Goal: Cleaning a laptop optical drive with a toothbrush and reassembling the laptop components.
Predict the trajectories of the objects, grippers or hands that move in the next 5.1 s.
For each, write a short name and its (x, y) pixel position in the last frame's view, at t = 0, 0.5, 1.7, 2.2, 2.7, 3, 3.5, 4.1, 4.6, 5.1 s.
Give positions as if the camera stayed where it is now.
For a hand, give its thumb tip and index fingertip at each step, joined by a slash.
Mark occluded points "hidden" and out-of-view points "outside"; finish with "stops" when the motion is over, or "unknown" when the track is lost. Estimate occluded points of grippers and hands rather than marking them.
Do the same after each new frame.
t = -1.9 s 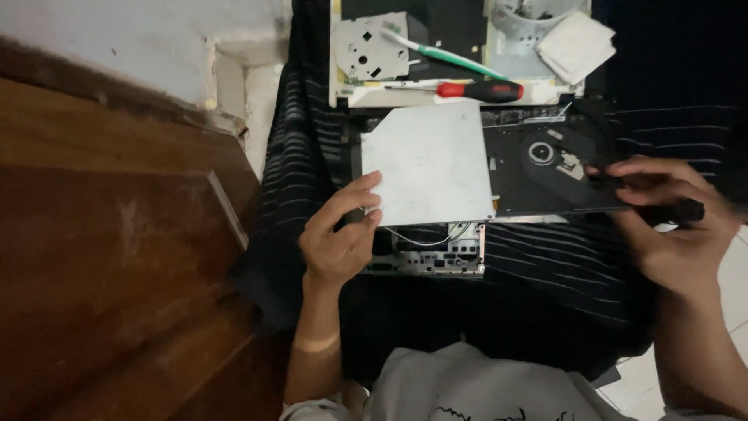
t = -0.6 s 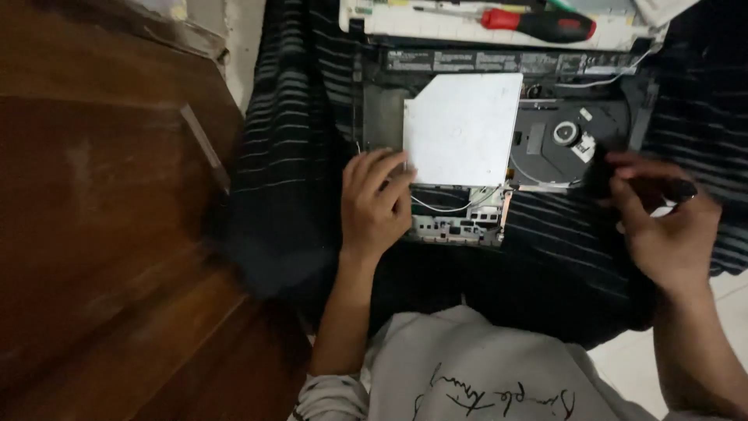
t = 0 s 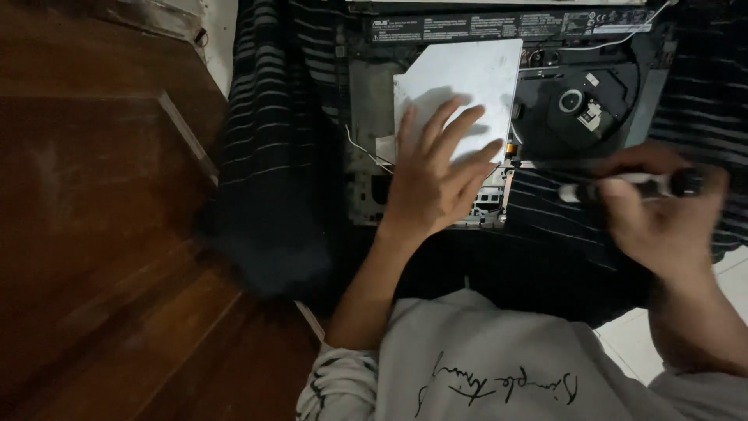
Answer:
black and white screwdriver: (631, 186) (574, 179) (582, 177) (586, 176) (559, 195) (542, 184) (537, 186) (534, 184) (534, 184) (517, 187)
left hand: (490, 164)/(495, 148) (497, 155)/(513, 134) (501, 160)/(510, 144) (502, 163)/(509, 142) (497, 163)/(508, 143) (498, 162)/(507, 144) (495, 165)/(505, 130) (505, 164)/(507, 77) (503, 162)/(506, 81) (504, 165)/(494, 82)
right hand: (606, 175)/(609, 173) (542, 169)/(560, 164) (558, 174)/(613, 166) (563, 171)/(619, 165) (543, 203)/(572, 183) (528, 193)/(561, 177) (528, 199)/(554, 179) (520, 201)/(554, 170) (542, 196)/(545, 179) (518, 197)/(551, 196)

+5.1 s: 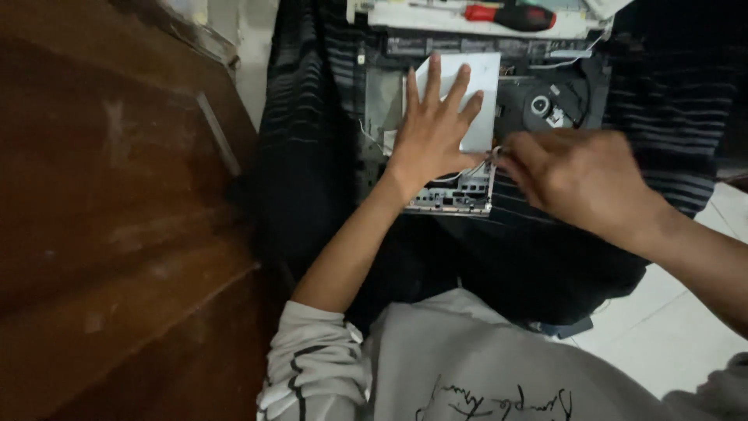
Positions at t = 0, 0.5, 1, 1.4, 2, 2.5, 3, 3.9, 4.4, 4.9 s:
black and white screwdriver: (501, 152) (504, 152) (506, 152) (507, 152) (504, 151) (514, 151) (497, 152) (504, 146) (517, 144) (536, 136)
left hand: (490, 161)/(479, 93) (480, 167)/(475, 94) stops
right hand: (502, 160)/(528, 158) (517, 169)/(532, 163) (529, 176)/(511, 154) (507, 170)/(527, 147) (517, 159)/(523, 144) (503, 170)/(527, 138) (521, 166)/(504, 144) (518, 167)/(514, 133) (523, 156)/(516, 130) (540, 148)/(541, 117)

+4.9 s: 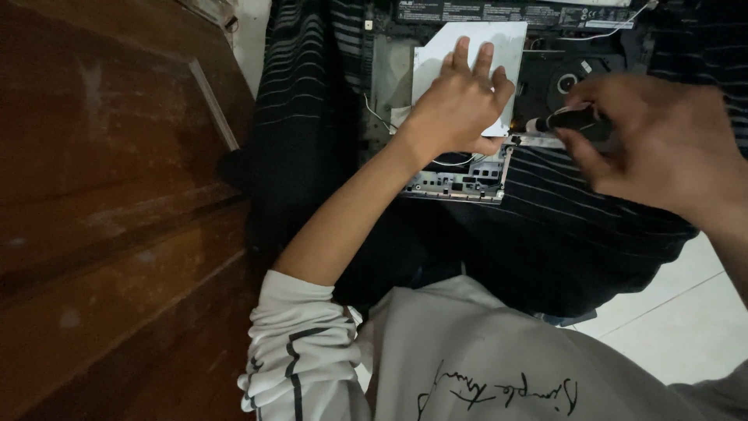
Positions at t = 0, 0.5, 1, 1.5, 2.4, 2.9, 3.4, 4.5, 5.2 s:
silver optical drive with black tray: (514, 82) (512, 85) (494, 87) (494, 87) (494, 87) (494, 87) (494, 87) (495, 84) (479, 93)
black and white screwdriver: (566, 120) (606, 109) (609, 113) (618, 112) (566, 163) hidden hidden (568, 103) (451, 33)
left hand: (498, 152)/(496, 73) (523, 127)/(520, 118) (520, 138)/(511, 127) (506, 139)/(478, 138) (411, 288)/(400, 292) outside outside (450, 142)/(393, 64) (459, 140)/(388, 61)
right hand: (569, 135)/(575, 98) (606, 110)/(636, 90) (603, 115)/(631, 96) (620, 112)/(653, 97) (580, 162)/(587, 145) unknown

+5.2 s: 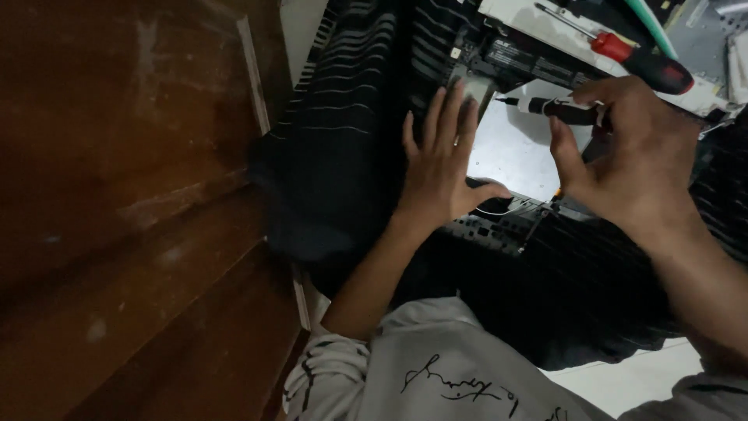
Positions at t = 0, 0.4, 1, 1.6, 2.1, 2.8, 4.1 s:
silver optical drive with black tray: (543, 152) (535, 149) (528, 157) (523, 153) (523, 156) (516, 150) (539, 152)
black and white screwdriver: (561, 110) (544, 109) (497, 94) (490, 90) (511, 90) (505, 95) (507, 86)
left hand: (513, 194)/(475, 102) (512, 193)/(479, 108) (508, 191)/(479, 110) (506, 181)/(477, 108) stops
right hand: (551, 124)/(579, 97) (539, 123)/(560, 99) (497, 101)/(526, 94) (497, 90)/(504, 54) (499, 98)/(521, 63) (521, 121)/(494, 63) (501, 87)/(526, 58)

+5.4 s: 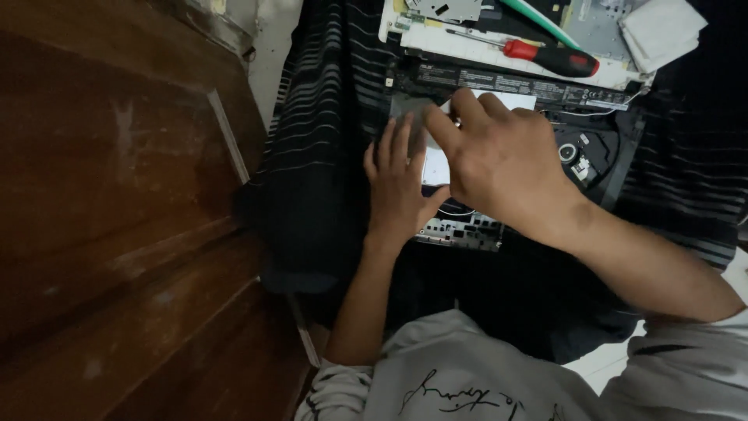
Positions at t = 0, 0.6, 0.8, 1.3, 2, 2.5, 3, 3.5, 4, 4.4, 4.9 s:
silver optical drive with black tray: (520, 105) (466, 153) (469, 156) (477, 155) (478, 152) (474, 153) (464, 160) (448, 164) (467, 167) stops
black and white screwdriver: (449, 109) (453, 97) (454, 96) (463, 92) (467, 87) (463, 91) hidden hidden hidden hidden hidden
left hand: (453, 186)/(425, 129) (464, 188)/(424, 127) (464, 188)/(424, 128) (466, 187)/(425, 127) (466, 187)/(425, 127) (465, 187)/(424, 126) (464, 188)/(424, 125) (465, 187)/(423, 127) (440, 135)/(417, 84) (441, 102)/(442, 85) (445, 114)/(436, 82)
right hand: (461, 128)/(442, 111) (463, 115)/(453, 70) (451, 100)/(455, 69) (463, 103)/(461, 67) (469, 101)/(463, 65) (463, 102)/(458, 69) (424, 103)/(466, 106) (437, 116)/(406, 94) (423, 106)/(418, 66) (424, 101)/(424, 51) (452, 117)/(407, 66)

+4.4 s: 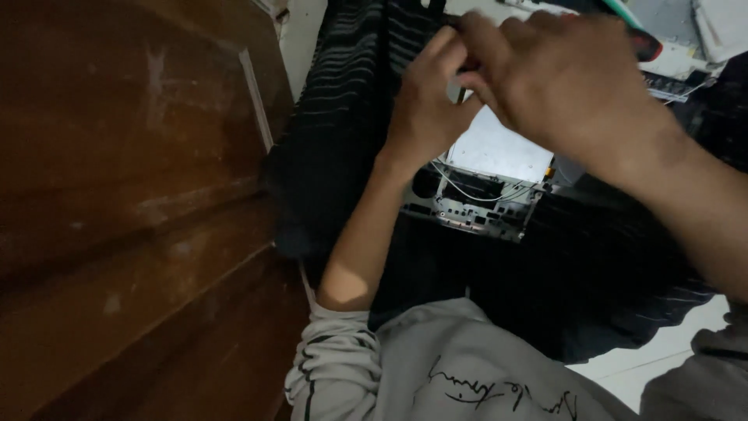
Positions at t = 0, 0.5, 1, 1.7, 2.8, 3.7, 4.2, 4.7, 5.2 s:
silver optical drive with black tray: (505, 147) (505, 147) (505, 147) (505, 147) (505, 147) (505, 147) (555, 134) (553, 141) (559, 145)
black and white screwdriver: hidden hidden hidden (594, 68) (734, 168) (712, 144) (700, 131) (707, 118) (722, 119)
left hand: (482, 80)/(486, 61) (485, 93)/(480, 58) (473, 91)/(473, 71) (473, 115)/(470, 87) (489, 167)/(478, 176) outside (494, 197)/(526, 91) (484, 191)/(538, 94) (484, 188)/(548, 96)
right hand: (465, 77)/(472, 20) (492, 96)/(451, 36) (477, 90)/(470, 39) (579, 89)/(591, 43) (739, 165)/outside unknown

